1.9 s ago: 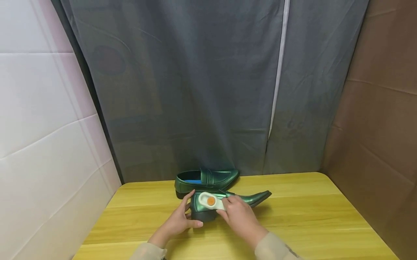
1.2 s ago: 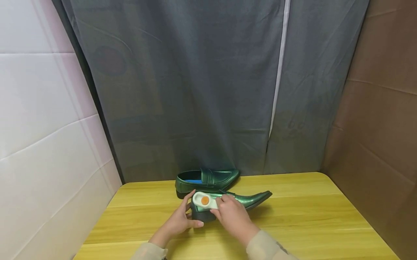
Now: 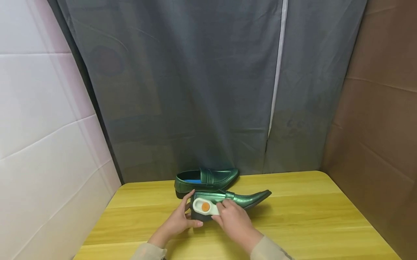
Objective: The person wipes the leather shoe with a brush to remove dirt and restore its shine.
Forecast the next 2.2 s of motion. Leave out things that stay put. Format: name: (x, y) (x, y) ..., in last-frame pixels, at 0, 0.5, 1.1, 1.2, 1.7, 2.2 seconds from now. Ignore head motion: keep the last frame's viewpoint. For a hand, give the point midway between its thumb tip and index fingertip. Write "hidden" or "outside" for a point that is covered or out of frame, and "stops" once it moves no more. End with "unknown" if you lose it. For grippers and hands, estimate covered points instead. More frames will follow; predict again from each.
white brush with orange button: (208, 207) (215, 208) (224, 209) (226, 210) (234, 210) (244, 207)
right hand: (206, 210) (214, 211) (222, 210) (223, 210) (232, 210) (241, 208)

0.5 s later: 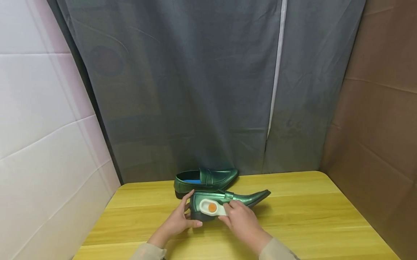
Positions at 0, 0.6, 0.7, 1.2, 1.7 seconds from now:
white brush with orange button: (214, 208) (223, 209) (225, 210) (234, 210) (243, 207)
right hand: (213, 211) (221, 210) (223, 210) (232, 210) (240, 208)

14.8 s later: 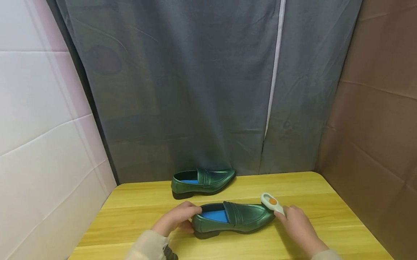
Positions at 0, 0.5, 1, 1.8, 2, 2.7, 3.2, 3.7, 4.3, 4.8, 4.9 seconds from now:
green leather loafer: (233, 218) (233, 218) (233, 211) (233, 205) (233, 204) (233, 207) (233, 210) (232, 213) (233, 215) stops
white brush with orange button: (274, 204) (274, 204) (274, 202) (274, 199) (275, 198) (275, 198) (273, 200) (268, 201) (261, 202) (253, 205) (251, 205)
left hand: (193, 215) (191, 214) (189, 209) (192, 200) (191, 200) (192, 212) (193, 215) (192, 215) (191, 218) stops
right hand: (269, 215) (269, 214) (269, 213) (269, 210) (268, 210) (269, 210) (266, 210) (262, 208) (255, 209) (247, 214) (245, 214)

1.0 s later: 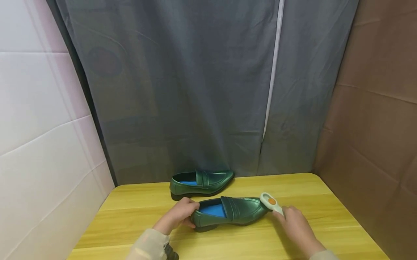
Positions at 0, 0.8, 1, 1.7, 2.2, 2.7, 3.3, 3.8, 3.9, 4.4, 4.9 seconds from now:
white brush with orange button: (272, 203) (273, 200) (273, 199) (274, 199) (271, 201) (266, 201) (260, 203) (251, 206) (249, 206) (240, 210) (232, 212)
left hand: (187, 210) (190, 201) (190, 201) (191, 213) (192, 216) (191, 216) (190, 219) (190, 222) stops
right hand: (267, 214) (267, 211) (267, 210) (267, 210) (265, 211) (260, 209) (254, 210) (246, 215) (244, 215) (235, 215) (228, 218)

